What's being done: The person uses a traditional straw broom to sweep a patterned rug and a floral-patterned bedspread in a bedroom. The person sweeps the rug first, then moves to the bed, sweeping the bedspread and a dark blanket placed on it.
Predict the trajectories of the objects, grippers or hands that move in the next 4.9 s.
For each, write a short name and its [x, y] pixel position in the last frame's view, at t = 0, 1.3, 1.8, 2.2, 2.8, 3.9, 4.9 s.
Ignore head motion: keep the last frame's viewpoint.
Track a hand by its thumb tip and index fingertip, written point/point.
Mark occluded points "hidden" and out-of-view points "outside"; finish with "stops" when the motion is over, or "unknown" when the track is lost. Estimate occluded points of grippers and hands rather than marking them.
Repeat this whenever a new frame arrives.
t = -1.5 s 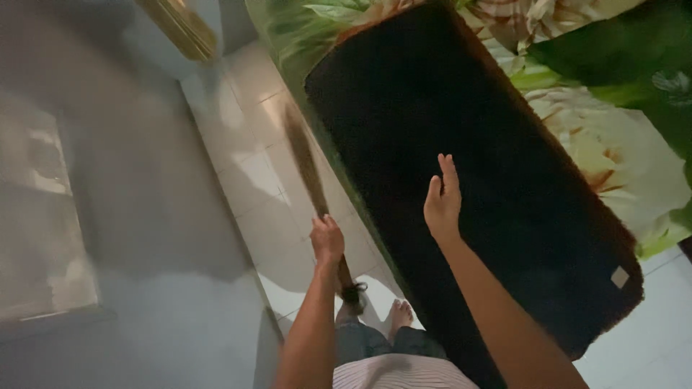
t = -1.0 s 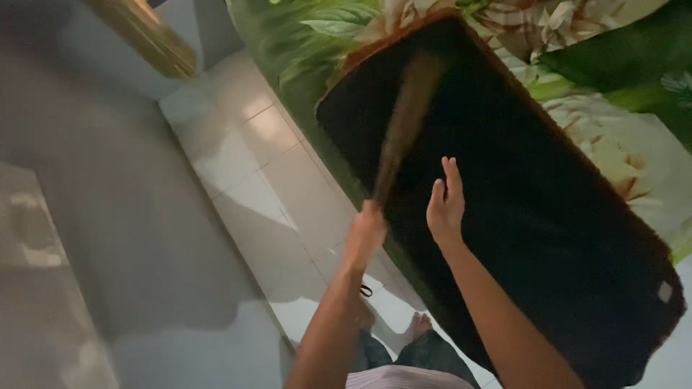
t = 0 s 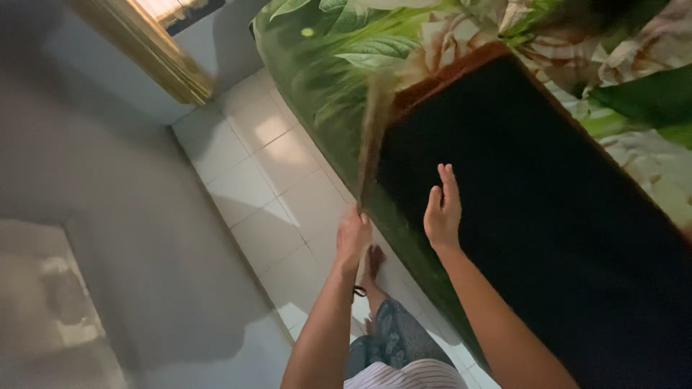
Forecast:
straw broom: [365, 182] [373, 122] [385, 115] [361, 103] [360, 87] [363, 102] [338, 133]
left hand: [362, 215]/[355, 201] [352, 152]/[352, 147] [360, 135]/[365, 126] [357, 125]/[355, 124] [351, 112]/[349, 111] [346, 131]/[341, 124] [319, 159]/[322, 158]
right hand: [434, 189]/[438, 166] [424, 102]/[429, 86] [433, 96]/[438, 82] [428, 88]/[435, 77] [404, 63]/[414, 62] [380, 74]/[391, 69] [353, 119]/[365, 109]

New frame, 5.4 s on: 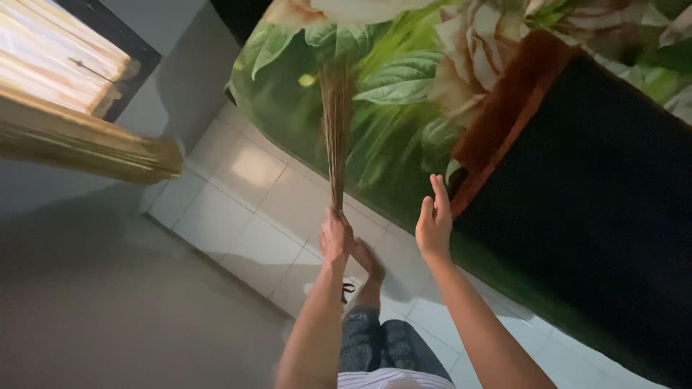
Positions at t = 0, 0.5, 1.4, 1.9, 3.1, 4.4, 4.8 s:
straw broom: [336, 182] [327, 173] [292, 113] [270, 105] [341, 81] [319, 58] [333, 86]
left hand: [342, 212]/[339, 211] [331, 207]/[325, 205] [293, 153]/[294, 151] [279, 138]/[279, 144] [346, 122]/[334, 113] [313, 83]/[317, 99] [314, 119]/[313, 116]
right hand: [429, 194]/[433, 172] [399, 173]/[400, 151] [346, 120]/[348, 101] [366, 100]/[372, 85] [426, 64]/[434, 56] [404, 54]/[414, 43] [375, 65]/[386, 50]

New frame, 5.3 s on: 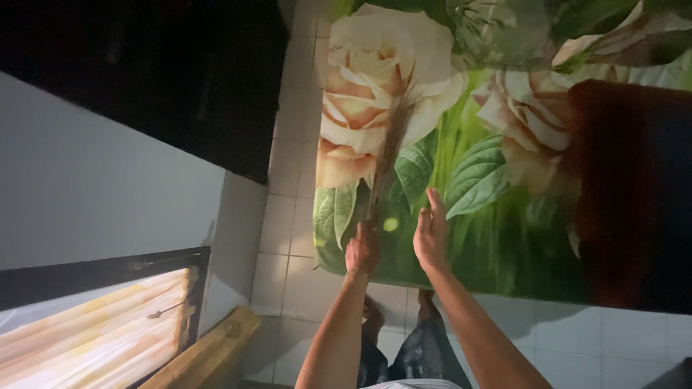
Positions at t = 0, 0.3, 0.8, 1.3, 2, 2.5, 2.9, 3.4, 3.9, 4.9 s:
straw broom: [377, 201] [322, 201] [350, 190] [387, 179] [370, 150] [359, 136] [344, 102] [326, 75] [397, 53] [405, 51]
left hand: [370, 239]/[359, 225] [330, 236]/[327, 229] [344, 218]/[345, 216] [360, 207]/[354, 195] [358, 182]/[352, 177] [352, 167]/[345, 163] [342, 130]/[337, 124] [321, 99]/[321, 106] [373, 71]/[373, 74] [385, 61]/[380, 68]
right hand: [425, 208]/[429, 187] [409, 211]/[413, 190] [401, 201]/[406, 182] [412, 178]/[422, 161] [421, 165]/[431, 155] [409, 171]/[422, 162] [397, 135]/[410, 120] [390, 128]/[406, 116] [416, 109]/[437, 104] [424, 80]/[443, 67]

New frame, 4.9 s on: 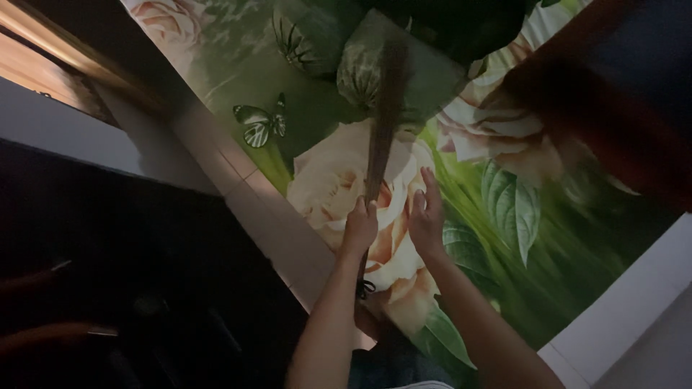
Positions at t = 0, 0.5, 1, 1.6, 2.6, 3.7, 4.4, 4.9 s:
straw broom: [374, 175] [347, 178] [327, 191] [321, 138] [287, 108] [282, 144] [349, 151] [464, 171]
left hand: [372, 201]/[363, 199] [347, 202]/[345, 199] [331, 214]/[330, 213] [317, 160]/[317, 157] [290, 128]/[288, 134] [294, 168]/[293, 171] [354, 177]/[351, 173] [429, 201]/[429, 187]
right hand: [421, 190]/[423, 167] [425, 189]/[427, 164] [412, 192]/[416, 168] [385, 155]/[390, 133] [350, 116]/[356, 98] [353, 126]/[360, 107] [384, 158]/[390, 139] [464, 197]/[481, 180]

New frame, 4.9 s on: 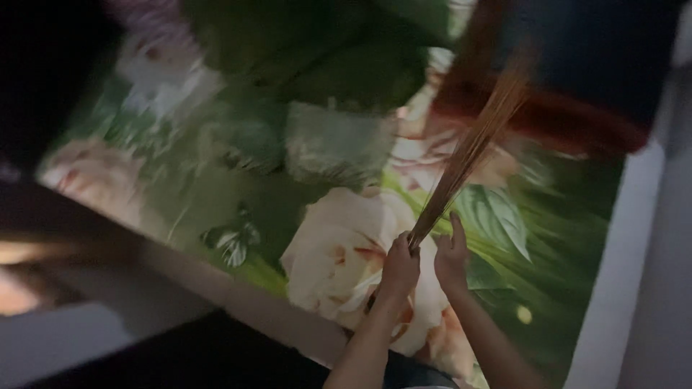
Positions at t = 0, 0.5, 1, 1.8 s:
straw broom: [435, 207] [509, 259] [492, 266] [539, 262]
left hand: [418, 248]/[411, 233] [475, 280]/[476, 269] [469, 293]/[464, 271] [520, 281]/[523, 265]
right hand: [446, 233]/[452, 209] [511, 286]/[528, 272] [516, 305]/[535, 295] [535, 295]/[551, 283]

